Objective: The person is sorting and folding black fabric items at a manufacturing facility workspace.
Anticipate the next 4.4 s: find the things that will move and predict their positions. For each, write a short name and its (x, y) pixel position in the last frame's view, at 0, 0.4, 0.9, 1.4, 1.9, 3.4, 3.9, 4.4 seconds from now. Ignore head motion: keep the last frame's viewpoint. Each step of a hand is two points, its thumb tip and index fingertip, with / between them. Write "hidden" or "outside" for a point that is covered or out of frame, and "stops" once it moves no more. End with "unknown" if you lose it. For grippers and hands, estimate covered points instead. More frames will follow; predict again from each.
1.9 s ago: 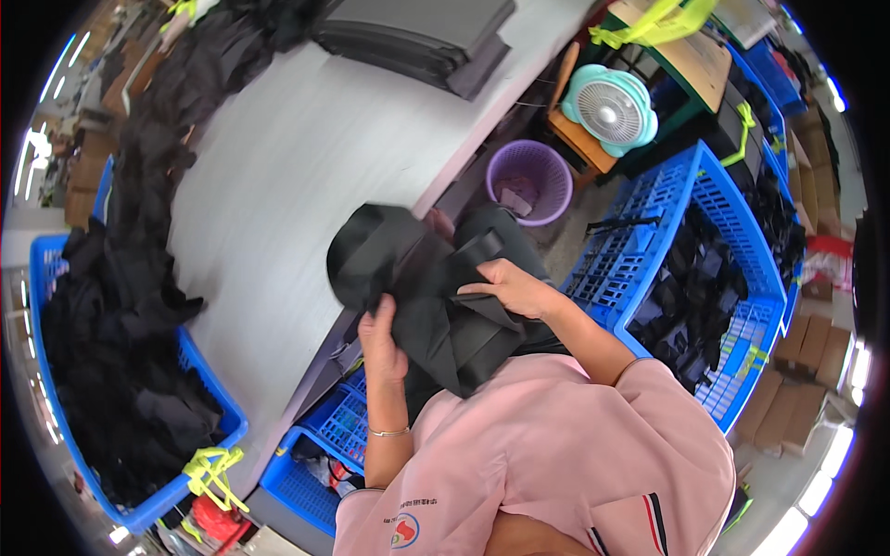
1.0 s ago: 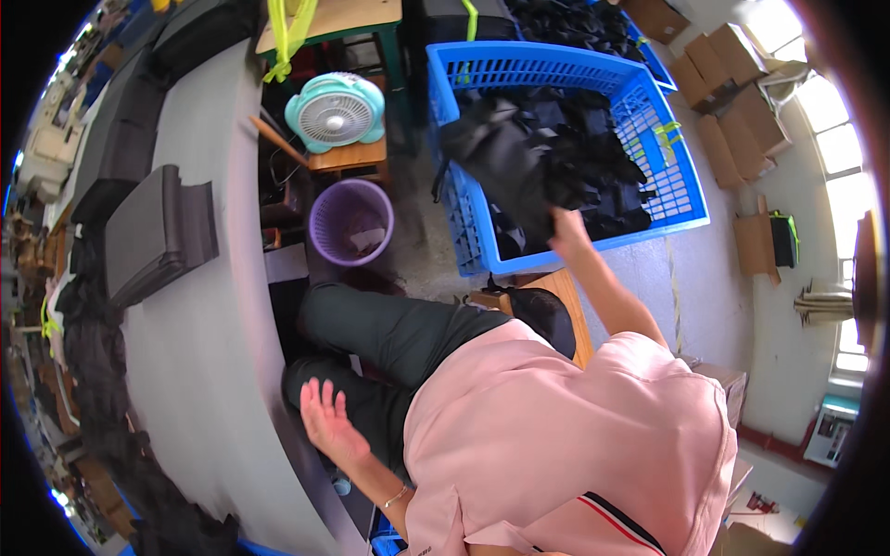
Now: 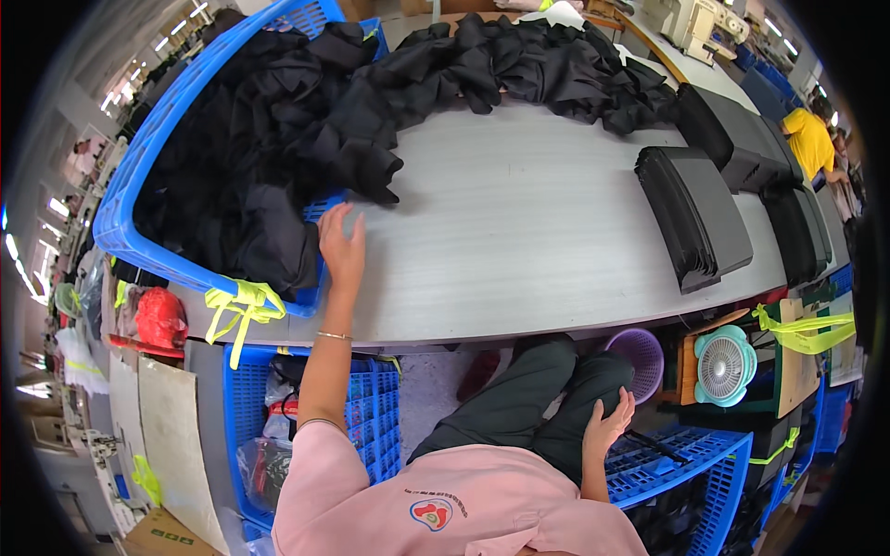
black fabric pouch with strap: (367, 170) (421, 179) (576, 333) (623, 395) (592, 417) (595, 388) (557, 423) (534, 404)
left hand: (365, 219)/(354, 208) (416, 188)/(418, 169) (584, 413)/(610, 401) (597, 474)/(623, 461) (586, 364)/(582, 364) (599, 365)/(596, 365) (557, 353)/(568, 365) (595, 350)/(589, 328)
right hand: (604, 405)/(625, 391) (599, 407)/(614, 391) (556, 383)/(560, 368) (587, 349)/(592, 333) (559, 369)/(568, 354) (603, 369)/(624, 345) (599, 353)/(588, 368) (503, 417)/(500, 412)

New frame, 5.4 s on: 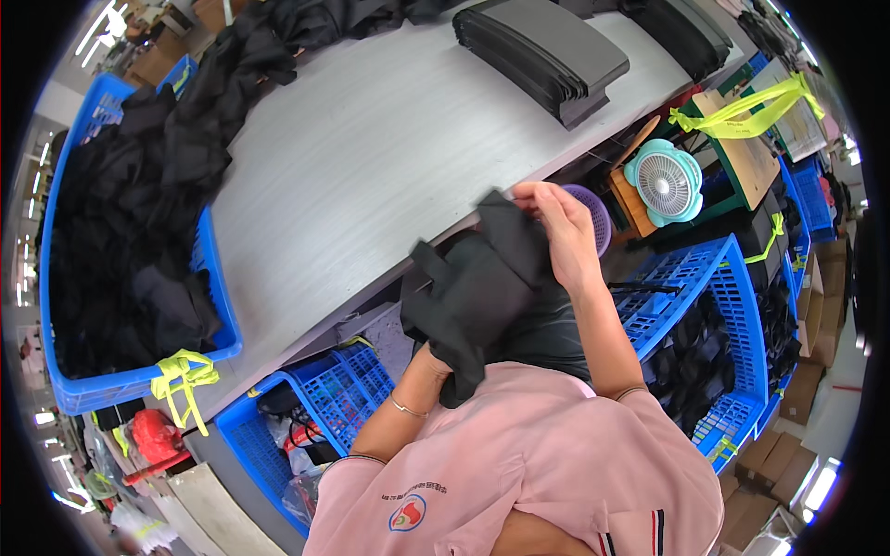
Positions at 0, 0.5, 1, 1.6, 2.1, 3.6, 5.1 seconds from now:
black fabric pouch with strap: (476, 292) (447, 291) (421, 188) (436, 176) (444, 180) (423, 145) (423, 145)
dark gray stiff insert panel: hidden hidden hidden hidden hidden (565, 29) (489, 252)
left hand: (491, 303)/(496, 270) (452, 288)/(453, 263) (422, 253)/(422, 238) (381, 202)/(400, 189) (426, 223)/(437, 196) outside (513, 273)/(507, 253)
right hand: (531, 197)/(516, 197) (502, 283)/(506, 273) (490, 135)/(486, 119) (468, 218)/(460, 199) (508, 212)/(481, 194) (585, 57)/(590, 58) (525, 310)/(529, 275)

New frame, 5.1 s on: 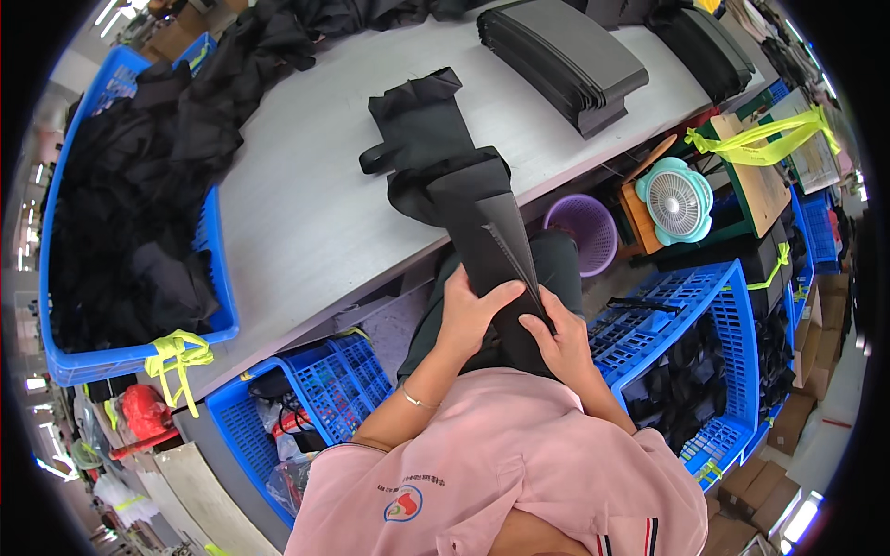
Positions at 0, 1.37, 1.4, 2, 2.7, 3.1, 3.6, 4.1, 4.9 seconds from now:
black fabric pouch with strap: (431, 146) (518, 204) (520, 204) (494, 220) (493, 205) (484, 207) (467, 214) (464, 215) (435, 184)
left hand: (516, 281)/(512, 259) (507, 288)/(484, 236) (503, 290)/(491, 240) (490, 288)/(492, 240) (473, 302)/(464, 264) (465, 300)/(443, 261) (463, 300)/(463, 266) (458, 307)/(454, 267) (409, 274)/(416, 263)
right hand: (525, 318)/(532, 284) (533, 215)/(517, 190) (534, 217)/(518, 193) (522, 242)/(496, 230) (495, 231)/(483, 216) (491, 228)/(476, 209) (489, 234)/(472, 224) (491, 232)/(468, 225) (444, 271)/(429, 252)

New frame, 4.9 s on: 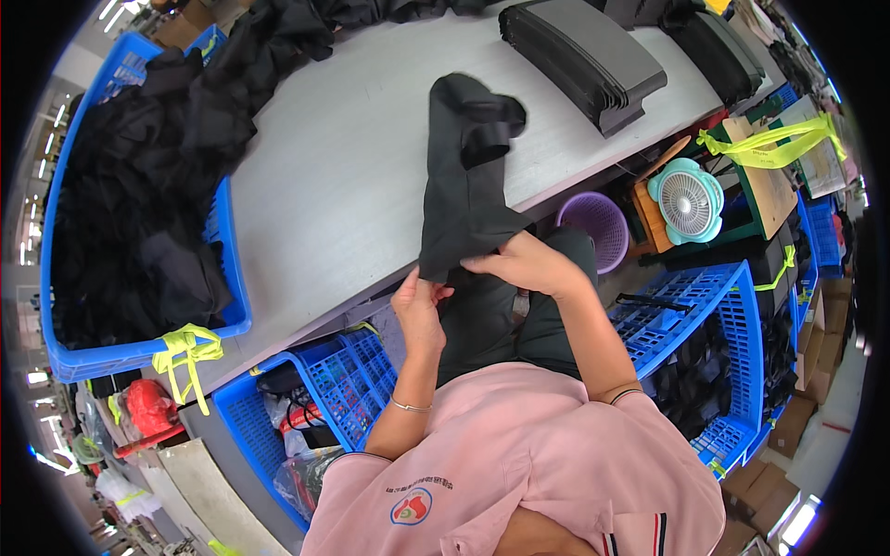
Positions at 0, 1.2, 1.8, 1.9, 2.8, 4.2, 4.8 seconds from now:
black fabric pouch with strap: (466, 178) (470, 202) (450, 228) (467, 228) (682, 474) hidden hidden
left hand: (432, 268)/(438, 257) (456, 247)/(465, 234) (454, 200)/(435, 156) (458, 194)/(441, 153) (412, 186)/(393, 164) (169, 137)/(150, 135) (134, 192)/(111, 204)
right hand: (470, 266)/(455, 246) (469, 296)/(467, 281) (494, 266)/(489, 256) (506, 266)/(502, 255) (664, 474)/(660, 479) (554, 295)/(555, 272) (451, 200)/(449, 173)

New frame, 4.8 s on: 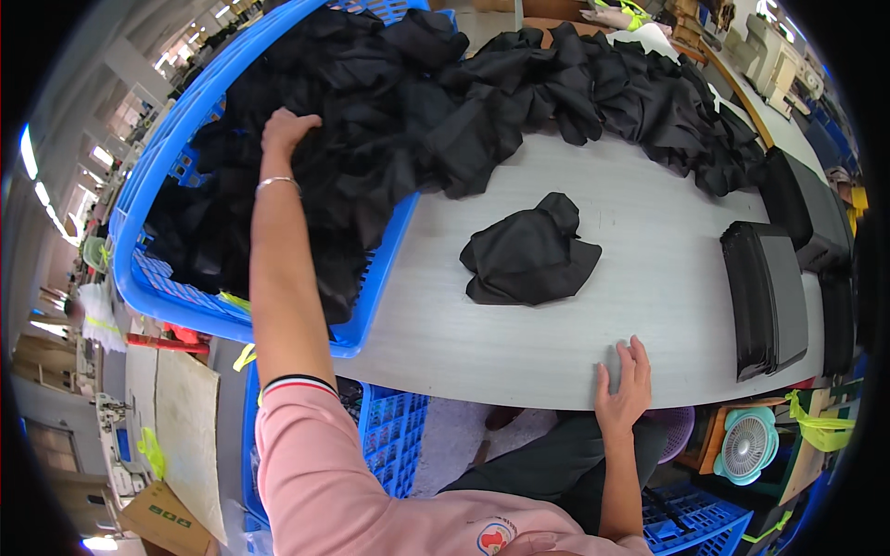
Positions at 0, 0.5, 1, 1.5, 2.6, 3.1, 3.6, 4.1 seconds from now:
black fabric pouch with strap: (531, 254) (531, 254) (531, 254) (595, 302) (690, 409) (695, 449) (679, 518) (657, 520)
bunch of crumpled black fabric pouches: (334, 146) (452, 177) (493, 199) stops
left hand: (318, 122)/(286, 112) (474, 187)/(464, 151) (491, 241)/(490, 206) (498, 278)/(494, 243) (637, 410)/(654, 401) (633, 505)/(656, 500) (611, 537)/(633, 534) (642, 443)/(656, 439)
right hand: (610, 367)/(626, 347) (592, 366)/(620, 338) (589, 319)/(623, 283) (630, 251)/(632, 239) (621, 442)/(635, 433) (624, 439)/(629, 418) (655, 454)/(657, 434) (621, 478)/(634, 451)

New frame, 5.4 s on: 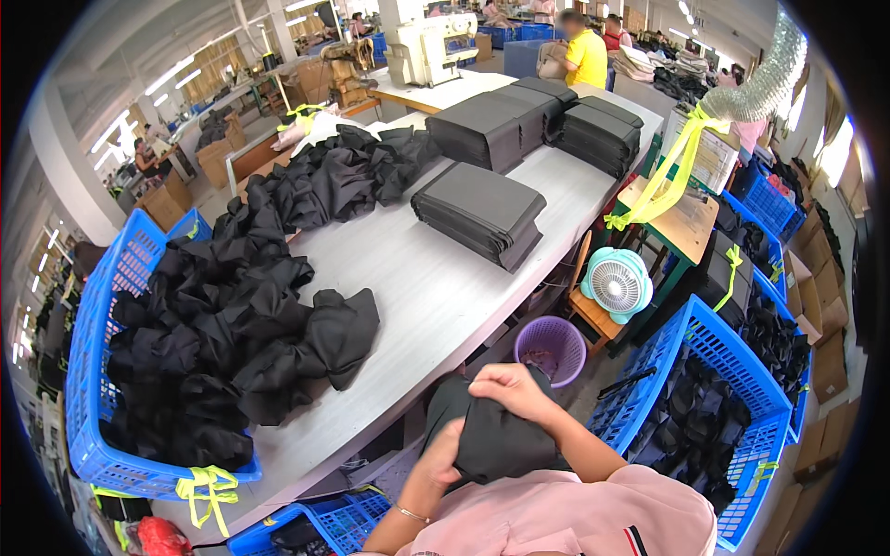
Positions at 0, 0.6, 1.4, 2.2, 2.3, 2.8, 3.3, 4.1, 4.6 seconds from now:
black fabric pouch with strap: (494, 434) (436, 432) (445, 439) (438, 401) (445, 405) (436, 416) (447, 316) (450, 316) (460, 320)
left hand: (478, 421)/(494, 413) (415, 359)/(417, 340) (430, 417)/(452, 399) (422, 385)/(437, 377) (429, 392)/(444, 384) (418, 403)/(431, 394) (432, 384)/(435, 371) (424, 346)/(423, 326) (429, 345)/(424, 334)
right hand: (474, 390)/(476, 398) (472, 408)/(467, 404) (472, 400)/(464, 386) (477, 388)/(485, 349) (475, 391)/(481, 356) (483, 403)/(471, 399) (476, 272)/(479, 255) (463, 274)/(479, 243) (492, 322)/(472, 323)

